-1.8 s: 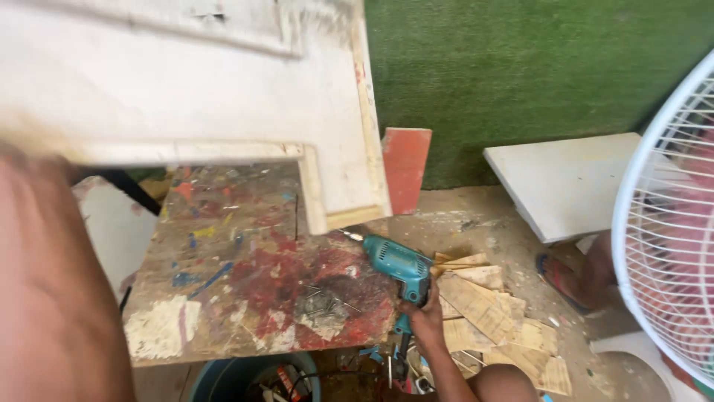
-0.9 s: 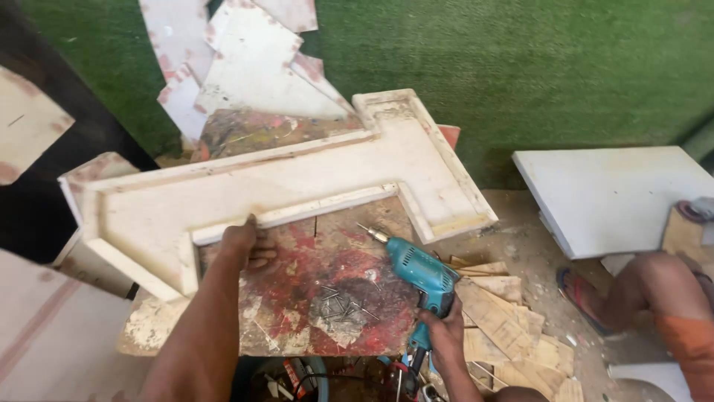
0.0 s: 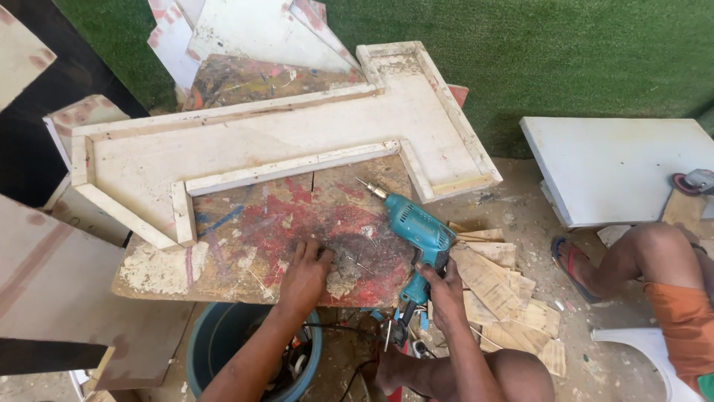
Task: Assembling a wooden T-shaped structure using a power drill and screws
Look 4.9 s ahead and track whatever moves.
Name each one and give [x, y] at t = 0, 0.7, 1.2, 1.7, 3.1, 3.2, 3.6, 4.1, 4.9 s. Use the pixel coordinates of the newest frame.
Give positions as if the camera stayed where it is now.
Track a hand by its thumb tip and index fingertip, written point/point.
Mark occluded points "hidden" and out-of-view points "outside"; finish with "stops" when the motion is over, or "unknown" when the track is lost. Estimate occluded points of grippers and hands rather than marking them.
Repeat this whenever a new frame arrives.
bunch of dark screws: [332, 259] [315, 247] [318, 135] stops
left hand: [329, 268]/[330, 256] [300, 251]/[301, 239] [300, 136]/[283, 122] [315, 241]/[309, 219] [299, 267]/[292, 261] [304, 270]/[307, 268] [287, 135]/[265, 139] [328, 256]/[322, 249] [346, 269]/[347, 263]
right hand: [416, 264]/[434, 252] [418, 272]/[426, 260] stops

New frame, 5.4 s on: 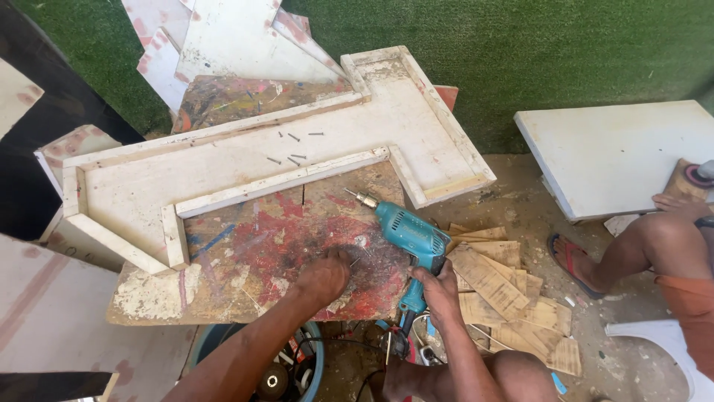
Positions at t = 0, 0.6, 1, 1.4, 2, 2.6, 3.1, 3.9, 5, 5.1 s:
white wooden T-shaped frame: [273, 148] [273, 148] [273, 148] [273, 148] [273, 148] [274, 147] [280, 186] [299, 214] [294, 224] [285, 226]
teal power drill: [413, 234] [413, 238] [412, 238] [413, 234] [414, 232] [411, 233] [420, 246] [466, 257] [482, 240] [484, 235]
dark screwdriver bit: [349, 191] [350, 194] [349, 196] [349, 192] [349, 188] [347, 189] [368, 191] [411, 170] [447, 149] [450, 149]
left hand: [338, 270]/[335, 259] [304, 158]/[288, 146] [337, 290]/[322, 272] [326, 282]/[324, 274] [307, 225]/[305, 237] [247, 196]/[236, 186] [285, 236]/[270, 229] [306, 233]/[304, 230] [201, 316]/[172, 322] [195, 328]/[164, 334]
right hand: [402, 266]/[421, 261] [402, 271]/[420, 264] [402, 271]/[421, 264] [411, 271]/[423, 259] [413, 269]/[423, 258] [411, 266]/[420, 258] [432, 269]/[430, 267] [486, 309]/[462, 281] [496, 288]/[473, 252] [499, 284]/[476, 247]

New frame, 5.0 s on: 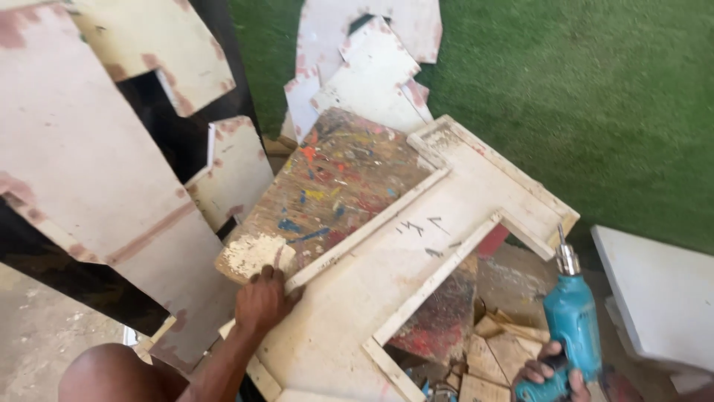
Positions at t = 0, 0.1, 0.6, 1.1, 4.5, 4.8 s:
white wooden T-shaped frame: [396, 246] [390, 244] [348, 221] [354, 223] [353, 205] [353, 205]
teal power drill: [572, 324] [574, 321] [572, 325] [551, 335] hidden [464, 357]
dark screwdriver bit: [561, 232] [562, 234] [553, 237] [521, 245] hidden hidden
left hand: [299, 286]/[274, 281] [292, 292]/[267, 287] [294, 295]/[272, 309] [315, 301]/[297, 313] [393, 231]/[408, 249] [391, 211]/[394, 229]
right hand: [577, 373]/[558, 332] [579, 372]/[560, 330] [584, 382]/[559, 340] [562, 389]/[537, 355] unknown

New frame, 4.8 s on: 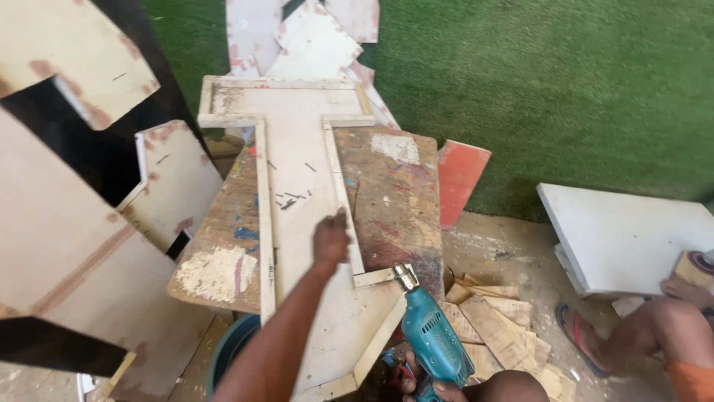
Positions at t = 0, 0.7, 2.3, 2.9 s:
teal power drill: [434, 337] [434, 346] [411, 350] [406, 350]
thin metal drill bit: [321, 238] [321, 236] [386, 274] [380, 270]
left hand: [340, 210]/[346, 227] [333, 248]/[321, 245] [366, 240]/[385, 267] [380, 244]/[396, 272]
right hand: [437, 380]/[410, 354] [435, 400]/[413, 368] [416, 400]/[401, 385] outside/[397, 396]

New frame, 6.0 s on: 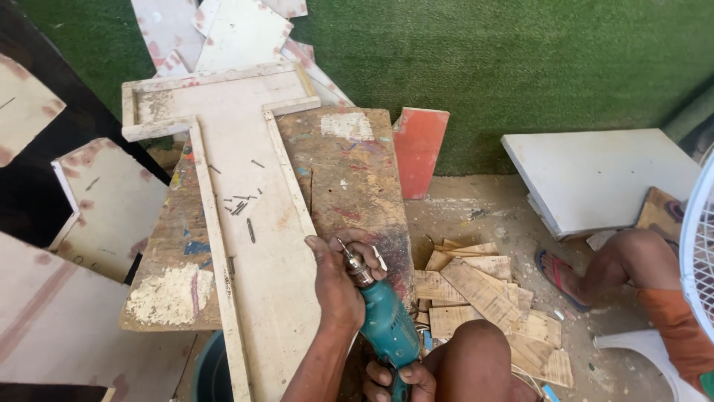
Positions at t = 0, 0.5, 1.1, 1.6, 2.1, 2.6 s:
thin metal drill bit: hidden hidden [355, 236] [343, 233] [338, 251] [343, 248]
left hand: [304, 242]/[361, 238] [332, 241]/[365, 234] [369, 260]/[374, 229] [314, 232]/[360, 238] [304, 225]/[338, 256] [322, 229]/[355, 251]

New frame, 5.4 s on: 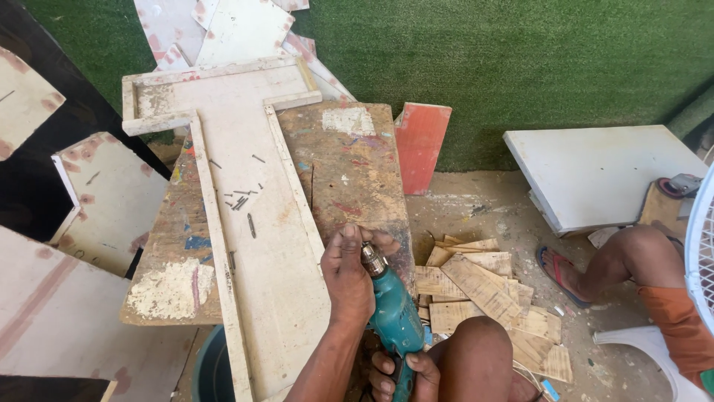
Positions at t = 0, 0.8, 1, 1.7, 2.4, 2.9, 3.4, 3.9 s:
white wooden T-shaped frame: [252, 212] [252, 212] [252, 212] [252, 212] [276, 214] stops
teal power drill: hidden hidden [408, 315] [423, 317] [412, 350] stops
thin metal drill bit: [361, 237] [384, 234] [389, 234] [380, 238] [378, 268] [372, 276] stops
left hand: [348, 229]/[369, 239] [444, 265]/[435, 274] [430, 262]/[423, 274] [353, 352]/[348, 326] outside/[346, 375] [333, 399]/[336, 377] stops

